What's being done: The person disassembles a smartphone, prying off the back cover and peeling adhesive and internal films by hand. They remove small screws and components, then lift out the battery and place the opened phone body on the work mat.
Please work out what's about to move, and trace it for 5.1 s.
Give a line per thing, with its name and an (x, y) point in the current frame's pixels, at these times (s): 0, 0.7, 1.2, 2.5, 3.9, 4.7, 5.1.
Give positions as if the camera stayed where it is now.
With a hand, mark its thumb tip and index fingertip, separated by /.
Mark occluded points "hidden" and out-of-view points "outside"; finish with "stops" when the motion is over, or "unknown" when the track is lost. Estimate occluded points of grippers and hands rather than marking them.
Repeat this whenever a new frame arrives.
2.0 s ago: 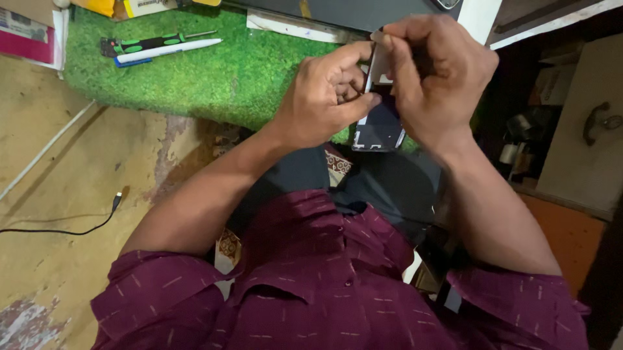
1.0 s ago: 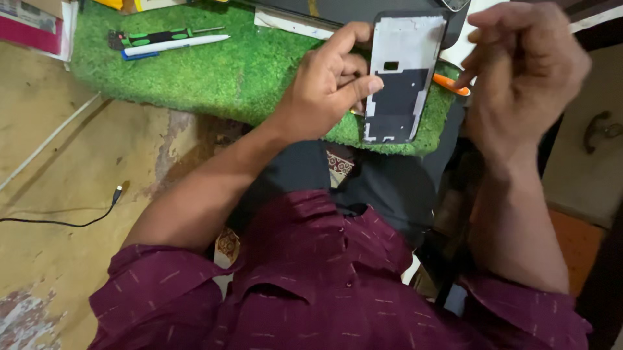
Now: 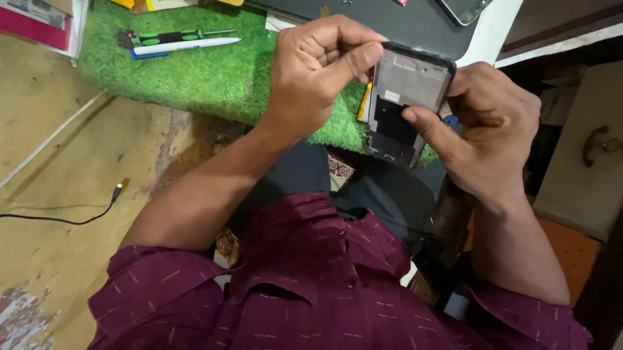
silver and black phone frame: (405, 108) (407, 110) (407, 109) (413, 113) (448, 78) (444, 75) (422, 84)
metal pry tool with blue handle: (451, 122) (454, 119) (453, 119) (462, 111) (501, 88) (501, 91) (477, 95)
left hand: (375, 49)/(379, 45) (378, 53)/(382, 48) (378, 55)/(376, 45) (376, 119)/(389, 36) (383, 109)/(402, 89) (385, 90)/(391, 84) (369, 45)/(371, 66)
right hand: (409, 112)/(432, 105) (413, 108)/(439, 104) (412, 107)/(438, 104) (425, 106)/(434, 94) (464, 70)/(481, 60) (462, 66)/(488, 61) (439, 75)/(460, 59)

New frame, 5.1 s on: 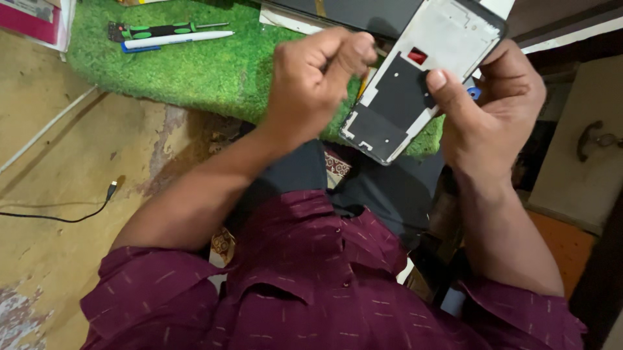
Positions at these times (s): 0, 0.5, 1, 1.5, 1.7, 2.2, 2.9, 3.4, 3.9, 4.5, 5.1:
silver and black phone frame: (419, 82) (415, 82) (403, 94) (471, 53) (472, 57) (412, 82) (411, 101) (403, 105) (406, 98) (401, 106) (415, 96)
metal pry tool with blue handle: (473, 93) (469, 96) (458, 100) (499, 69) (516, 56) (560, 21) (407, 70) (376, 75) (399, 67) (372, 79) (377, 72)
left hand: (366, 43)/(368, 64) (384, 62)/(368, 79) (376, 54)/(357, 82) (391, 117)/(396, 68) (388, 117)/(393, 68) (356, 81)/(360, 73) (368, 91)/(370, 88) (368, 99)/(365, 101) (361, 89)/(356, 94) (368, 100)/(371, 98) (368, 96)/(381, 75)
right hand: (436, 73)/(456, 57) (429, 80)/(450, 57) (427, 86)/(444, 69) (507, 54)/(513, 40) (506, 50)/(509, 47) (544, 20)/(540, 20) (407, 66)/(413, 65) (388, 77)/(390, 71) (412, 70)/(412, 65) (383, 84)/(387, 81) (387, 75)/(390, 72)

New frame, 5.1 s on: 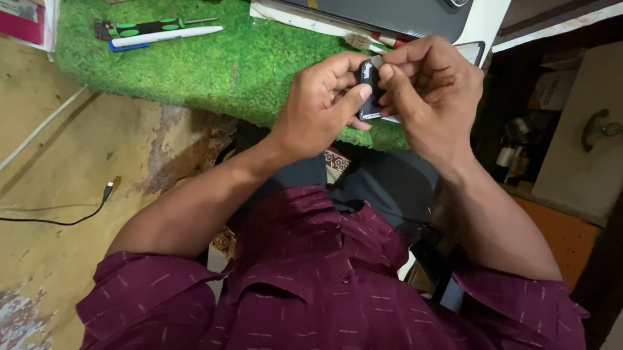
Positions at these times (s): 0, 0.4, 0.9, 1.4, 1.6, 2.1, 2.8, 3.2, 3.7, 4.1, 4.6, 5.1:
silver and black phone frame: (417, 87) (416, 87) (420, 87) (423, 87) (421, 86) (425, 85) (427, 85) (427, 84) (427, 87) (429, 85) (436, 81) (433, 79)
left hand: (370, 88)/(382, 65) (370, 92)/(382, 63) (375, 91)/(384, 72) (378, 91)/(388, 71) (377, 91)/(389, 70) (381, 88)/(396, 62) (385, 90)/(396, 67) (381, 89)/(398, 60) (377, 89)/(389, 58) (381, 89)/(390, 51) stops
right hand: (388, 66)/(391, 62) (386, 70)/(390, 67) (398, 69)/(401, 68) (399, 67)/(402, 70) (398, 67)/(401, 67) (391, 68)/(394, 71) (399, 65)/(404, 67) (397, 68)/(396, 67) (390, 65)/(395, 71) (398, 64)/(399, 68) (389, 63)/(397, 73) (397, 62)/(400, 68)

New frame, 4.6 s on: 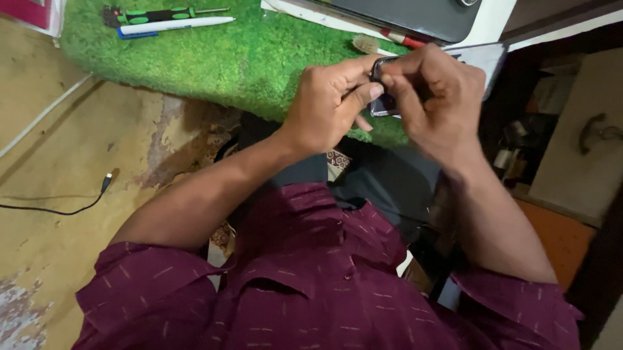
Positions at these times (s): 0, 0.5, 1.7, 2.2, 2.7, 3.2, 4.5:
silver and black phone frame: (433, 83) (430, 81) (410, 91) (412, 97) (401, 97) stops
metal pry tool with blue handle: (381, 72) (386, 65) (495, 73) (497, 79) (484, 85) (475, 85) (477, 80)
left hand: (378, 85)/(393, 54) (380, 88)/(392, 52) (367, 53)/(357, 47) (350, 38)/(357, 52) (352, 45)/(342, 47) (332, 48)/(337, 44) (352, 44)/(353, 47)
right hand: (387, 64)/(395, 74) (395, 63)/(398, 69) (449, 76)/(467, 69) (449, 83)/(466, 77) (441, 85)/(451, 84) (433, 84)/(440, 80) (438, 81)/(445, 84)

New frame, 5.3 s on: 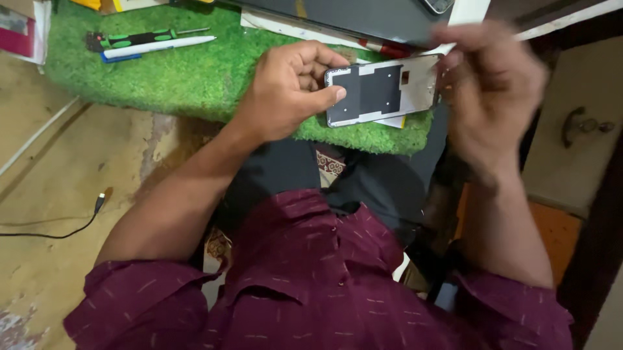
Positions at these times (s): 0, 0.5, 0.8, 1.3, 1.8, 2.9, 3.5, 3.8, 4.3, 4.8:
silver and black phone frame: (383, 90) (385, 104) (387, 106) (392, 103) (398, 98) (393, 93) (397, 95) (396, 96) (398, 94) (400, 91)
metal pry tool with blue handle: (395, 81) (353, 83) (363, 78) (356, 81) (357, 85) (352, 76) (360, 75) (359, 74) (362, 72) hidden
left hand: (340, 92)/(346, 67) (336, 108)/(351, 73) (345, 103)/(359, 74) (350, 104)/(359, 81) (351, 102)/(357, 85) (348, 93)/(360, 67) (345, 114)/(360, 64) (345, 112)/(360, 70) (348, 111)/(364, 74) (346, 96)/(362, 58)
right hand: (449, 45)/(439, 37) (360, 90)/(365, 86) (370, 82)/(379, 73) (363, 84)/(366, 80) (366, 88)/(371, 89) (362, 81)/(368, 76) (370, 83)/(369, 72) (371, 80)/(365, 68) (375, 77)/(370, 70) (370, 79)/(365, 73)

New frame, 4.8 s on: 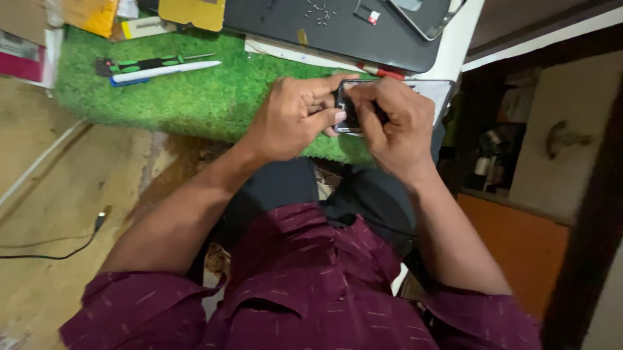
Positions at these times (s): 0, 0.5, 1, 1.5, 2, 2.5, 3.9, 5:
silver and black phone frame: (392, 107) (390, 106) (390, 105) (388, 106) (385, 104) (378, 101) (375, 111) (369, 124)
metal pry tool with blue handle: hidden hidden hidden hidden hidden hidden (438, 94) (410, 97)
left hand: (340, 112)/(355, 75) (339, 110)/(356, 71) (336, 111)/(353, 69) (337, 108)/(354, 67) (337, 107)/(353, 67) (325, 87)/(338, 63) (316, 71)/(318, 76) (307, 79)/(308, 74)
right hand: (363, 95)/(358, 90) (364, 90)/(358, 84) (363, 88)/(357, 84) (361, 87)/(356, 83) (363, 80)/(359, 74) (401, 93)/(414, 64) (402, 101)/(411, 88) (392, 117)/(404, 105)

